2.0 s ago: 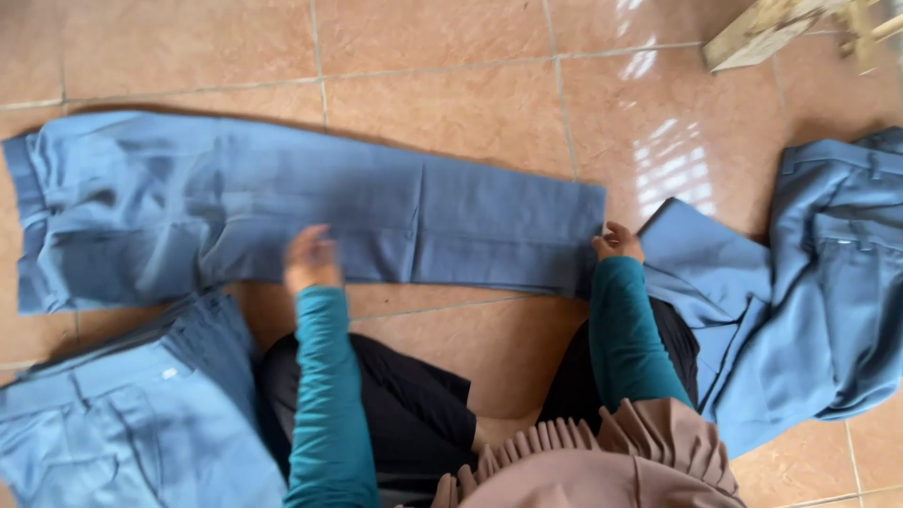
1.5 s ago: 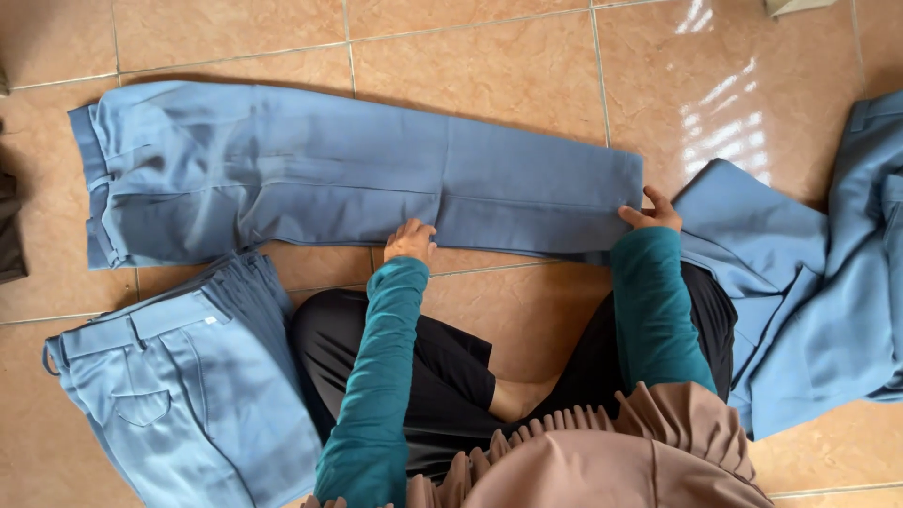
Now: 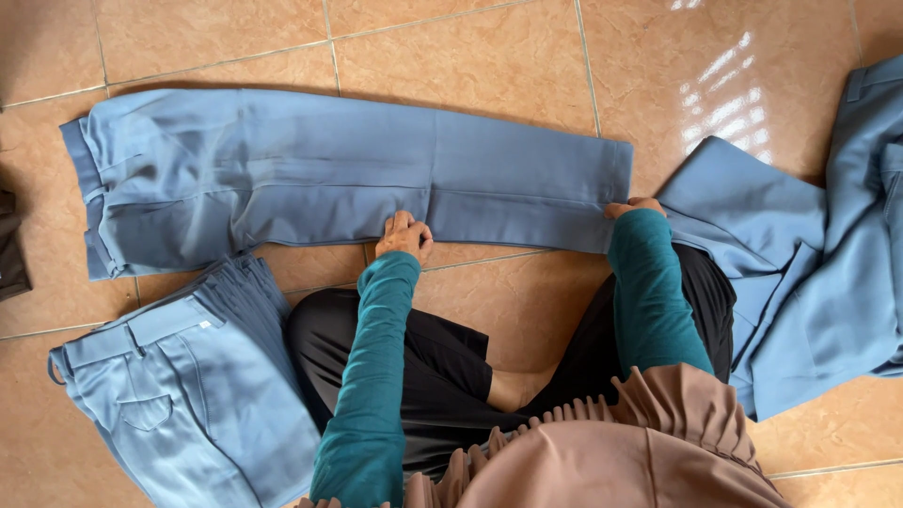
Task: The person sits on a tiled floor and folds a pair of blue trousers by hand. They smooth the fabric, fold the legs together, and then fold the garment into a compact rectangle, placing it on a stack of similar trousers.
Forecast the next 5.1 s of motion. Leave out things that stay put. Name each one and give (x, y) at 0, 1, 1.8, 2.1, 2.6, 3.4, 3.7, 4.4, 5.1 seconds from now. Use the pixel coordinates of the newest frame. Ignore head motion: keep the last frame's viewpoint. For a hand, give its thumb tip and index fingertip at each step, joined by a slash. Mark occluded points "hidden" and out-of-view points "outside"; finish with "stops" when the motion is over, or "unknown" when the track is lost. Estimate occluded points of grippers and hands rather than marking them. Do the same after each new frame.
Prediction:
blue trousers: (346, 176) (344, 175) (464, 182) (432, 191) (405, 182) (397, 178) stops
left hand: (432, 243)/(423, 243) (424, 222)/(416, 196) (565, 246)/(558, 217) (543, 221)/(538, 208) (432, 215)/(411, 209) (475, 198)/(459, 168) (474, 199)/(460, 169) (473, 197)/(458, 168) (449, 225)/(428, 200)
right hand: (610, 211)/(630, 202) (592, 222)/(620, 206) (710, 192)/(690, 164) (559, 202)/(571, 175) (459, 228)/(463, 202) (560, 172)/(590, 146) (500, 181)/(519, 143) (542, 214)/(562, 186) (557, 222)/(591, 197)

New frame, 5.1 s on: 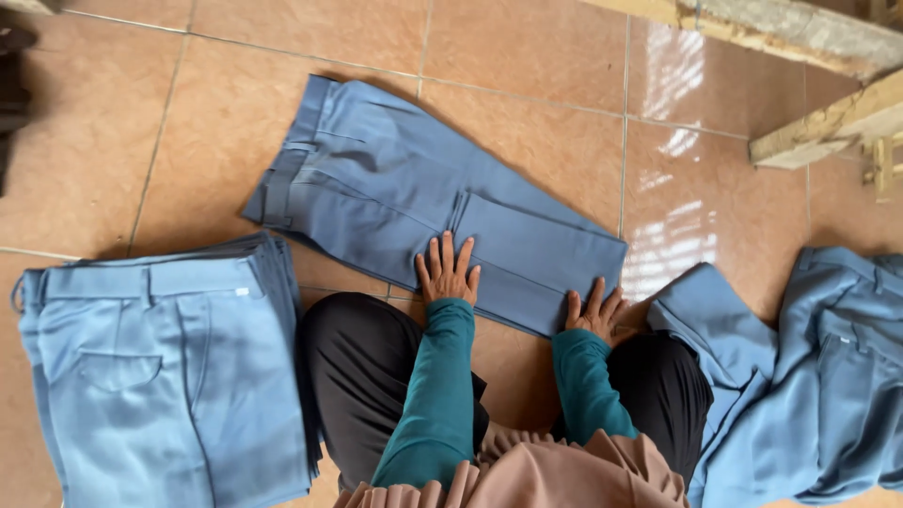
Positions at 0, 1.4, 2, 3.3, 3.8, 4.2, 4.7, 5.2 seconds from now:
blue trousers: (437, 209) (518, 267) (519, 261) (504, 262) (515, 261) stops
left hand: (479, 265)/(470, 237) (404, 269)/(357, 274) (495, 292)/(494, 263) (558, 373)/(547, 365) (460, 274)/(463, 259) (484, 280)/(474, 254) (500, 288)/(492, 260) (499, 284)/(499, 257)
right hand: (571, 291)/(601, 279) (694, 340)/(713, 331) (683, 335)/(707, 326) (545, 313)/(553, 285) (548, 316)/(560, 289) (528, 309)/(536, 283) (550, 278)/(573, 263) (564, 233)/(581, 212)

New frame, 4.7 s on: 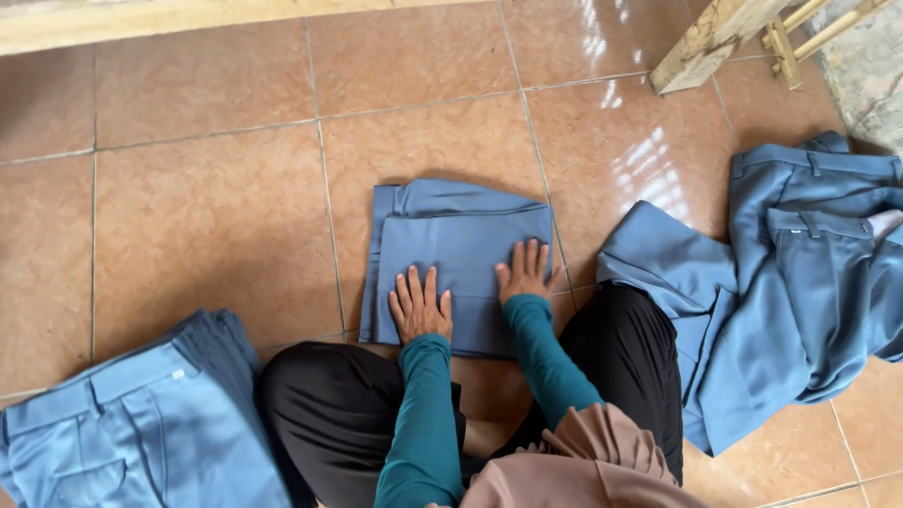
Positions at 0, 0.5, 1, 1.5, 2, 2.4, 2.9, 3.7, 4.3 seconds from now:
blue trousers: (459, 265) (459, 265) (459, 265) (459, 265) (468, 256) (465, 256) (457, 261) (415, 293) (421, 257)
left hand: (448, 293)/(432, 269) (443, 289)/(436, 264) (441, 292)/(432, 268) (430, 284)/(418, 262) (404, 290)/(385, 292) (389, 287)/(378, 290) (395, 300)/(372, 299) (384, 318)/(372, 303) (477, 314)/(490, 345)
right hand: (499, 266)/(518, 245) (498, 221)/(508, 196) (441, 305)/(452, 275) (494, 290)/(512, 265) (504, 272)/(517, 247) (507, 273)/(521, 251) (506, 276)/(516, 252) (486, 341)/(469, 298) (476, 311)/(484, 293)

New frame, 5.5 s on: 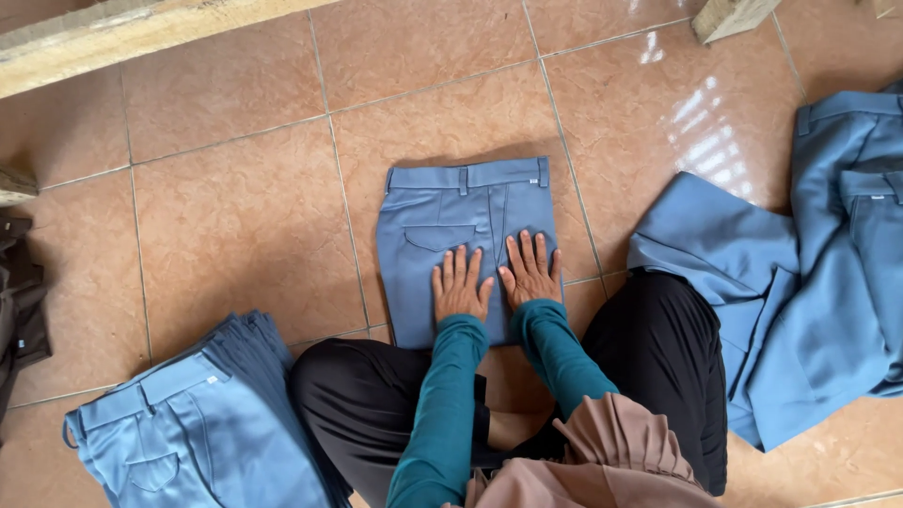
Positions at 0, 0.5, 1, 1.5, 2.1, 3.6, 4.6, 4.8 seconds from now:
blue trousers: (468, 251) (468, 251) (468, 251) (468, 251) (468, 251) (486, 267) (178, 479) (213, 481)
left hand: (490, 279)/(477, 251) (426, 244)/(392, 227) (479, 244)/(468, 214) (473, 243)/(459, 213) (428, 259)/(408, 239) (435, 265)/(418, 273) outside outside
right hand: (502, 270)/(509, 239) (501, 267)/(510, 237) (503, 268)/(511, 238) (491, 238)/(502, 207) (493, 239)/(503, 209) (518, 241)/(551, 226) (219, 463)/(244, 420) (251, 464)/(273, 419)

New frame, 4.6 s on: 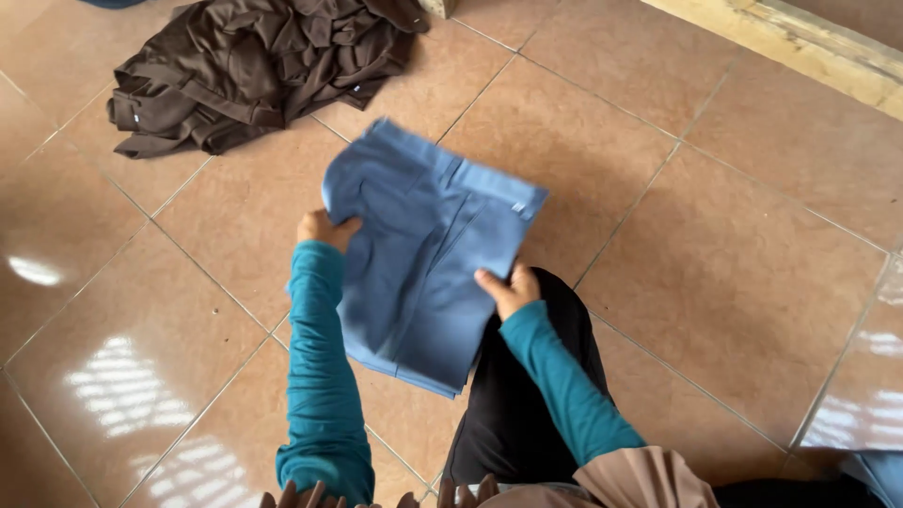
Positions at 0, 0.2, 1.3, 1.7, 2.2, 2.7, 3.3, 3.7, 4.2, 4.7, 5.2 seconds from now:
blue trousers: (426, 251) (414, 274) (409, 267) (409, 267) (409, 267) (409, 267) hidden hidden hidden hidden hidden
left hand: (364, 221)/(343, 222) (349, 251)/(332, 254) (479, 183)/(471, 162) (482, 188)/(475, 164) (531, 213)/(521, 183) (640, 291)/(635, 262) outside outside outside outside outside
right hand: (475, 269)/(497, 260) (460, 290)/(483, 279) (490, 198)/(493, 179) (491, 201)/(494, 182) (539, 224)/(544, 200) (633, 296)/(642, 279) outside outside outside outside outside

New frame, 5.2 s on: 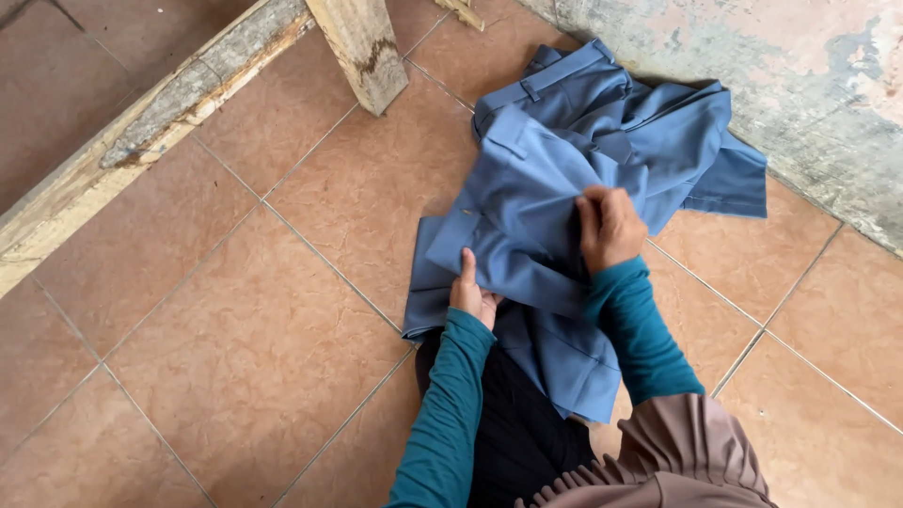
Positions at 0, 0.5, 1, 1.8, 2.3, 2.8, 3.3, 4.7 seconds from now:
blue trousers: (543, 226) (526, 238) (469, 241) (334, 307) (325, 338) (300, 353) (263, 387) (291, 393)
blue trousers: (564, 96) (564, 96) (564, 96) (564, 96) (564, 96) (564, 96) (564, 96) (509, 176)
left hand: (468, 245)/(483, 256) (420, 270)/(451, 269) (338, 295)/(351, 299) (160, 435)/(184, 437) (188, 497)/(232, 489) (188, 428)/(216, 403) outside (200, 465)/(238, 475)
right hand: (576, 197)/(583, 193) (459, 302)/(453, 298) (474, 308)/(479, 298) (362, 377)/(347, 367) (335, 397)/(316, 394) (334, 401)/(289, 376) (327, 412)/(289, 373) (581, 223)/(596, 211)

